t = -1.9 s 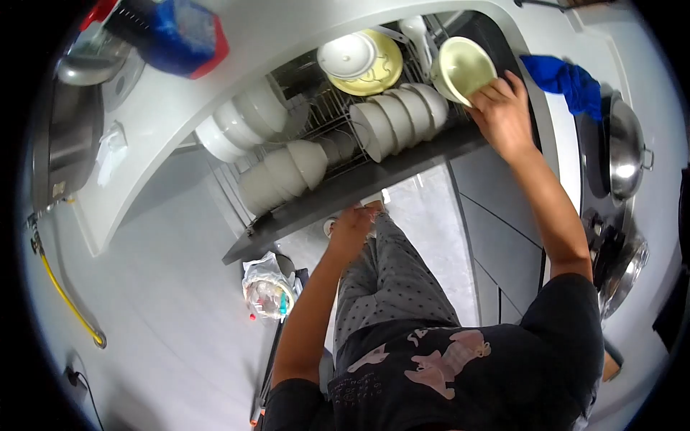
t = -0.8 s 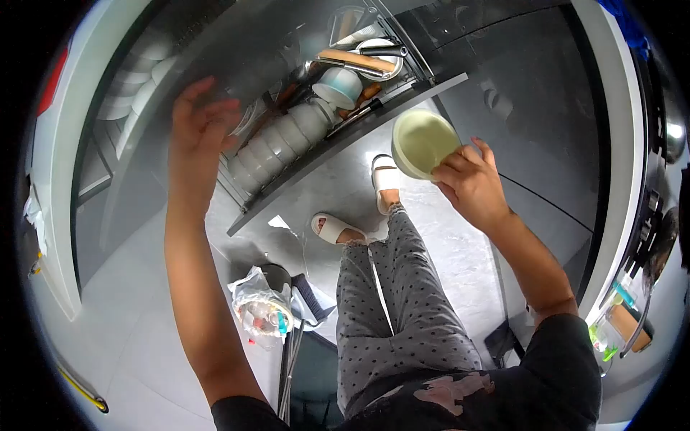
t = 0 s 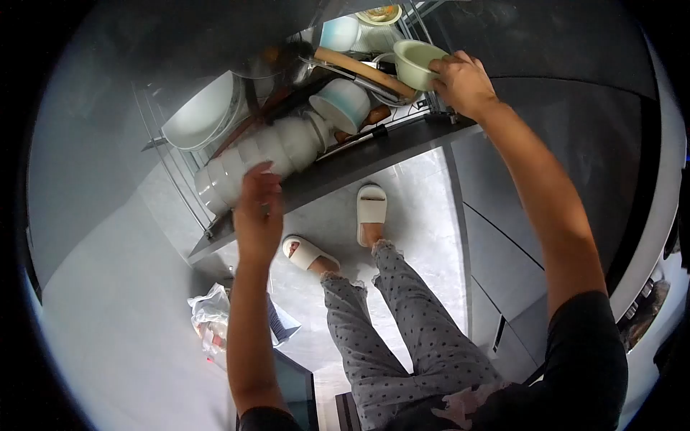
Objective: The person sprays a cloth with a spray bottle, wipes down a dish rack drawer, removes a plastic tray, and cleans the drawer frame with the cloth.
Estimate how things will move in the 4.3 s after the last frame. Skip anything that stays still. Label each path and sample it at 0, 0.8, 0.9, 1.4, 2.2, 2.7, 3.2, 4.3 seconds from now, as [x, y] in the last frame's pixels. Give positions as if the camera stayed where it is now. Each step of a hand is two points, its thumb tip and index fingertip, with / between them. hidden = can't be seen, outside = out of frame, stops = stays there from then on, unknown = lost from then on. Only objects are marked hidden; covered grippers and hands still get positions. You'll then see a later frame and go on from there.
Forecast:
pale green bowl: [419, 65] [390, 39] [388, 40] [384, 39] [392, 34] stops
gray drawer with bowls and utensils: [307, 140] [309, 130] [305, 129] [292, 127] [268, 125] [340, 189] [678, 246] [678, 246]
left hand: [276, 188]/[267, 164] [314, 196]/[297, 180] [314, 196]/[297, 181] [315, 196]/[299, 180] [322, 195]/[298, 174] [314, 176]/[285, 154] [382, 262]/[369, 245] [286, 148]/[264, 107]
right hand: [437, 84]/[434, 70] [402, 38]/[398, 20] [401, 39]/[398, 23] [397, 40]/[394, 25] [402, 59]/[406, 28] [464, 248]/[474, 223] [493, 308]/[505, 283] unknown

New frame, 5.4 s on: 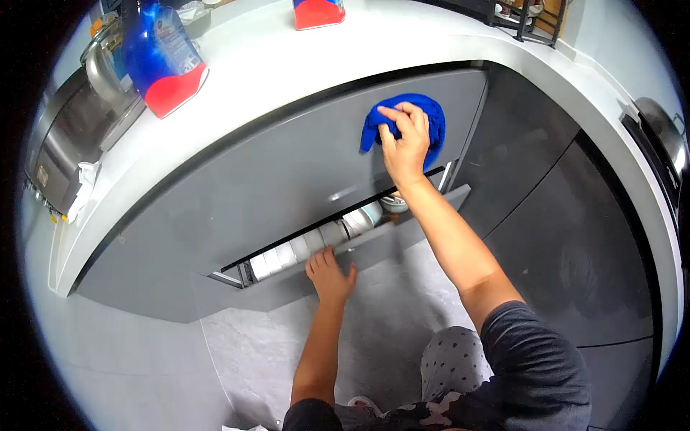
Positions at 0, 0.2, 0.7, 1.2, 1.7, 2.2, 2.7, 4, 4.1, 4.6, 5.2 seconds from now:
gray drawer with bowls and utensils: [340, 242] [342, 254] [340, 266] [341, 267] [343, 270] [339, 276] [330, 280] [337, 270] stops
blue cloth: [408, 124] [412, 126] [382, 153] [381, 160] [375, 172] [315, 182] [370, 191] [274, 377] [285, 386] [285, 388] [244, 383]
blue and red spray bottle: [162, 59] [162, 59] [162, 59] [162, 59] [162, 59] [162, 59] [162, 59] [162, 59] [162, 59] [174, 50] [323, 350]
left hand: [351, 266]/[332, 249] [363, 292]/[343, 273] [373, 315]/[353, 295] [374, 314]/[354, 295] [372, 317]/[353, 296] [369, 319]/[352, 297] [359, 317]/[344, 296] [270, 387]/[263, 387] [263, 391]/[261, 394] [257, 396]/[267, 388] [224, 398]/[227, 388]
right hand: [383, 128]/[383, 113] [385, 120]/[384, 108] [388, 117]/[393, 111] [390, 109]/[395, 108] [382, 119]/[389, 118] [276, 182]/[272, 169] [385, 191]/[380, 167] [188, 372]/[173, 347] [80, 245]/[68, 189] unknown

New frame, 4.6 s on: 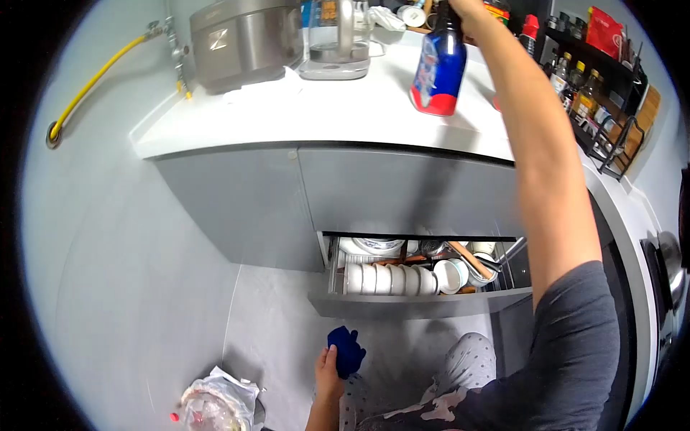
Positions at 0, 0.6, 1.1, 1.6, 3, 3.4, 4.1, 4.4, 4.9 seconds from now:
blue cloth: [346, 350] [309, 332] [330, 342] [323, 337] [310, 304] [312, 298] [330, 295] [336, 301] [360, 296]
blue and red spray bottle: [440, 65] [450, 304] [379, 362] [374, 355] hidden hidden hidden hidden hidden
left hand: [331, 345]/[340, 342] [293, 337]/[300, 329] [312, 342]/[321, 337] [307, 341]/[315, 335] [297, 299]/[292, 301] [320, 296]/[314, 295] [349, 299]/[340, 290] [339, 300]/[330, 290] [377, 304]/[371, 291]
right hand: outside [428, 294]/[410, 274] [355, 358]/[347, 343] [355, 353]/[345, 340] [484, 382]/[492, 348] [486, 369]/[494, 334] [511, 278]/[521, 246] [489, 278]/[495, 258] [485, 287]/[487, 274]

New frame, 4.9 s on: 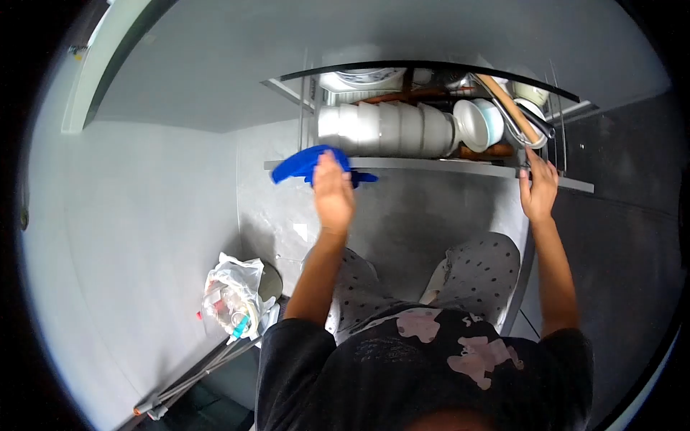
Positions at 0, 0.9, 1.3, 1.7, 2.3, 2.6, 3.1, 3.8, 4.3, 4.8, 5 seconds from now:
blue cloth: [318, 165] [497, 169] [470, 172] [523, 182] [528, 179] [534, 181] [533, 180] [565, 184] [566, 185] [561, 181] [561, 182]
left hand: [346, 174]/[334, 155] [506, 195]/[513, 176] [376, 128]/[373, 105] [376, 125]/[370, 101] [379, 127]/[372, 103] [380, 126]/[370, 102] [386, 130]/[373, 105] stops
right hand: [523, 169]/[529, 148] [518, 203]/[524, 181] [438, 189]/[448, 159] [502, 197]/[526, 168] [528, 193]/[555, 177] [490, 195]/[525, 173] [525, 190]/[551, 176] [566, 186]/[581, 180] [575, 175]/[590, 179] [565, 185]/[572, 178] [580, 187]/[580, 183]

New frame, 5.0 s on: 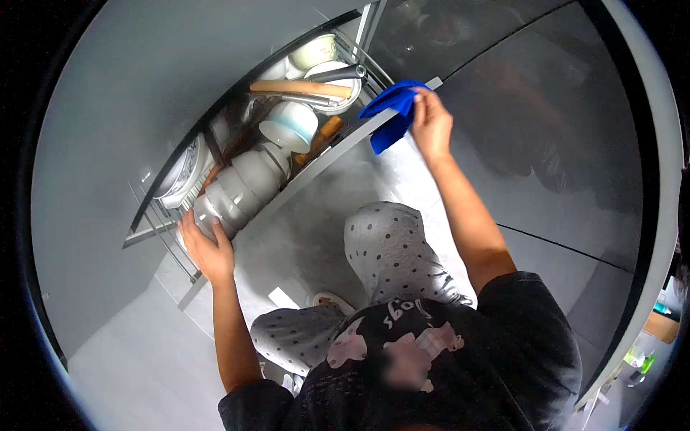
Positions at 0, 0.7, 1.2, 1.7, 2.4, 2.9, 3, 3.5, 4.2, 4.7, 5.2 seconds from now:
blue cloth: [394, 111] [364, 136] [401, 118] [390, 117] [390, 121] [389, 120] [388, 120] [369, 130] [380, 133] [359, 140] [367, 132]
right hand: [417, 98]/[414, 93] [394, 134]/[388, 127] [427, 100]/[422, 95] [388, 117]/[396, 98] [385, 119]/[390, 100] [389, 115]/[389, 101] [393, 116]/[388, 105] [382, 134]/[375, 129] [396, 120]/[391, 112] [368, 139]/[362, 135] [377, 129]/[371, 122]

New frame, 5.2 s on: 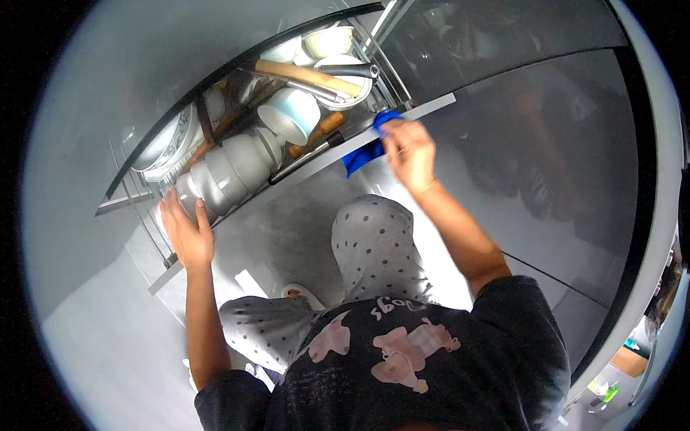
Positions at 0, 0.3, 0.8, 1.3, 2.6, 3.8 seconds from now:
blue cloth: [374, 140] [370, 144] [414, 126] [383, 132] [342, 156] [312, 171]
right hand: [385, 139]/[381, 130] [384, 136]/[382, 128] [443, 109]/[433, 105] [389, 149]/[380, 141] [341, 177]/[328, 171] [311, 191]/[298, 189]

